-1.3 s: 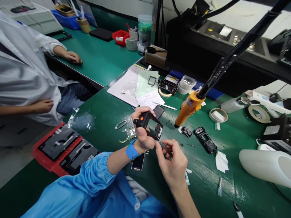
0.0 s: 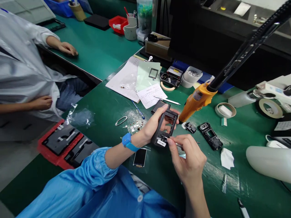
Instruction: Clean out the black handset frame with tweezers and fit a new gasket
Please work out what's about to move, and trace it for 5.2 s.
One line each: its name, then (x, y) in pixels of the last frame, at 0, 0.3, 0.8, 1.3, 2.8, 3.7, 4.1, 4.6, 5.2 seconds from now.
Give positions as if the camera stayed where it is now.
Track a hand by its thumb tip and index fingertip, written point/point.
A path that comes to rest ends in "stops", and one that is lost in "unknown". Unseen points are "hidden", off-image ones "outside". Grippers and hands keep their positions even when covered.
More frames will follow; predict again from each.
black handset frame: (165, 128) (166, 128) (166, 130) (166, 131) (166, 131) (167, 131) (166, 130) (169, 134) (172, 139)
metal tweezers: (176, 144) (176, 143) (181, 145) (175, 142) (177, 144) (174, 144) (175, 146) (179, 148) (187, 144)
left hand: (171, 101)/(177, 114) (172, 103)/(177, 116) (173, 104)/(180, 120) (173, 105)/(182, 119) (176, 107)/(181, 122) (172, 105)/(180, 117) (173, 104)/(180, 118) (177, 106)/(186, 123) (182, 115)/(192, 133)
right hand: (170, 138)/(171, 143) (169, 137)/(170, 143) (174, 137)/(174, 142) (169, 137)/(171, 143) (171, 138)/(171, 141) (170, 139)/(168, 141) (169, 140)/(168, 143) (170, 140)/(171, 143) (182, 138)/(183, 140)

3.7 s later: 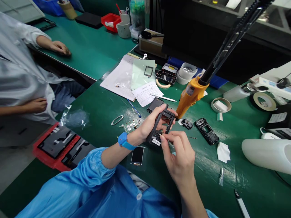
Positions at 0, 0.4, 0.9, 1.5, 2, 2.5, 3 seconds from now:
black handset frame: (162, 128) (161, 127) (163, 130) (167, 135) (166, 136) (148, 151) (147, 180)
metal tweezers: (169, 140) (170, 143) (174, 144) (182, 139) (192, 147) (202, 169) (200, 183)
left hand: (167, 102)/(175, 113) (167, 101)/(175, 115) (170, 102)/(180, 120) (176, 111)/(187, 129) (171, 106)/(189, 126) (147, 114)/(170, 125) (147, 142)/(168, 150)
right hand: (165, 136)/(163, 138) (164, 137)/(163, 140) (165, 136)/(165, 140) (177, 134)/(177, 136) (182, 135)/(181, 136) (193, 153)/(190, 154) (191, 167)/(188, 167)

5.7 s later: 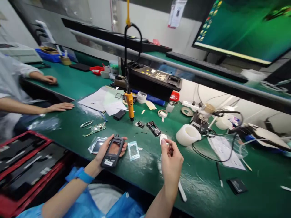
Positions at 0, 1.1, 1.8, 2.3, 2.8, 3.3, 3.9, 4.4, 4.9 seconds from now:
black handset frame: hidden (115, 146) (115, 140) stops
metal tweezers: (169, 148) (130, 138) stops
white rectangular gasket: (133, 150) (133, 150) (131, 152) (136, 153) (113, 154) (111, 156) (109, 153) (106, 151) (108, 150)
light blue backing sheet: (133, 151) (133, 151) (131, 152) (136, 154) (113, 155) (111, 156) (109, 154) (106, 152) (108, 151)
right hand: (164, 138)/(161, 143) (125, 150)/(138, 152) (123, 151)/(135, 154) (127, 150)/(137, 153) (111, 150)/(117, 148) (115, 141)/(115, 143) (113, 138)/(115, 142) (108, 134)/(112, 139) (106, 135)/(110, 142)

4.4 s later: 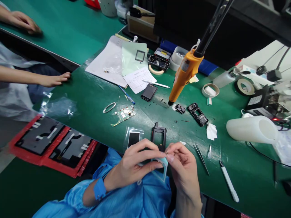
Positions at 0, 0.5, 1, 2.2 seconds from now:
white rectangular gasket: (161, 169) (161, 165) (159, 165) (167, 164)
light blue backing sheet: (161, 169) (161, 165) (158, 164) (158, 148)
left hand: (161, 164)/(166, 156) (161, 164)/(163, 158) (163, 159)/(160, 155) (159, 159)/(161, 150)
right hand: (167, 153)/(167, 154) (162, 153)/(162, 154) (166, 157)/(166, 153) (167, 143)/(172, 137)

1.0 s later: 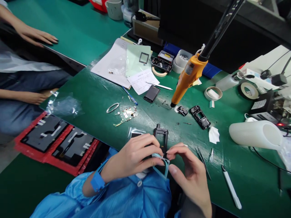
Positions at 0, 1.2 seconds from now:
white rectangular gasket: (161, 167) (169, 166)
light blue backing sheet: (160, 165) (160, 150)
right hand: (168, 159)/(168, 155) (170, 145)/(174, 140)

